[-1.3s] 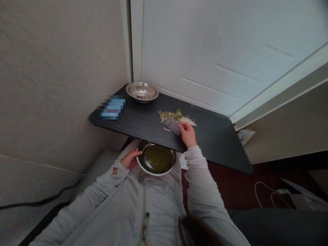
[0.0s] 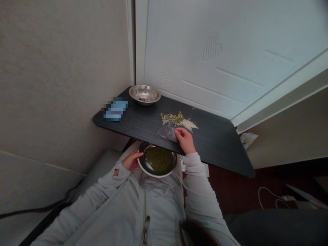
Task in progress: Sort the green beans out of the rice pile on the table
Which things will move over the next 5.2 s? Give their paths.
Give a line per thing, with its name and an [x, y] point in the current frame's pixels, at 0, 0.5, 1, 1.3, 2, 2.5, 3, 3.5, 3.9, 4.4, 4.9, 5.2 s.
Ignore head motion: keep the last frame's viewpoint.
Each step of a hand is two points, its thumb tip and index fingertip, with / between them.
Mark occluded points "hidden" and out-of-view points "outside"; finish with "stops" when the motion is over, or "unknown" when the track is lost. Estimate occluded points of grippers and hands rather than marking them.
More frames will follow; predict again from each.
translucent plastic scraper: [168, 133] [171, 136] [172, 133] [167, 136] [173, 135] [173, 135] [169, 133] [166, 134] [176, 132] [171, 121] [168, 126] [175, 126]
right hand: [175, 132]/[174, 131] [180, 136]/[179, 136] [180, 133]/[179, 133] [176, 135]/[174, 134] [182, 134]/[180, 134] [182, 134]/[179, 135] [178, 134]/[176, 133] [174, 134]/[173, 135] [184, 133]/[184, 134] [179, 121]/[178, 121] [176, 127]/[175, 126] [183, 126]/[182, 125]

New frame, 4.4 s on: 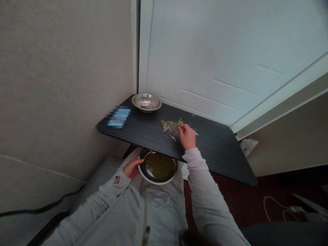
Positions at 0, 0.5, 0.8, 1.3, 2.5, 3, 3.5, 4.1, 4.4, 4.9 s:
translucent plastic scraper: [173, 128] [170, 133] [177, 133] [181, 140] [178, 138] [179, 145] [176, 141] [173, 143] [169, 144] [169, 145]
right hand: [180, 129]/[179, 128] [178, 134]/[176, 134] [184, 133]/[183, 133] [189, 140]/[188, 141] [187, 139]/[186, 139] [186, 145]/[186, 146] [184, 141]/[183, 142] [181, 142]/[180, 142] [177, 144]/[176, 145] [177, 144]/[176, 144]

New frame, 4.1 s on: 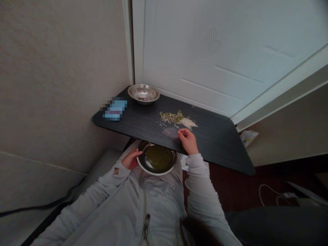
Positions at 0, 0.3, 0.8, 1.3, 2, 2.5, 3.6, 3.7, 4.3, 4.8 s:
translucent plastic scraper: [171, 134] [167, 136] [166, 136] [164, 139] [176, 133] [175, 132] [174, 132] [172, 133] [163, 132] [161, 124]
right hand: [179, 133]/[178, 133] [175, 135]/[174, 136] [175, 135]/[174, 136] [171, 138]/[171, 139] [183, 133]/[182, 134] [183, 132]/[182, 132] [181, 132]/[180, 132] [180, 132]/[180, 132] [171, 131]/[171, 132] [167, 123]/[167, 123]

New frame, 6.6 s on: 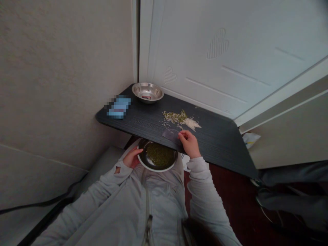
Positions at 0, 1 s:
translucent plastic scraper: [171, 136] [164, 134]
right hand: [180, 135]/[179, 135] [173, 133]/[172, 133]

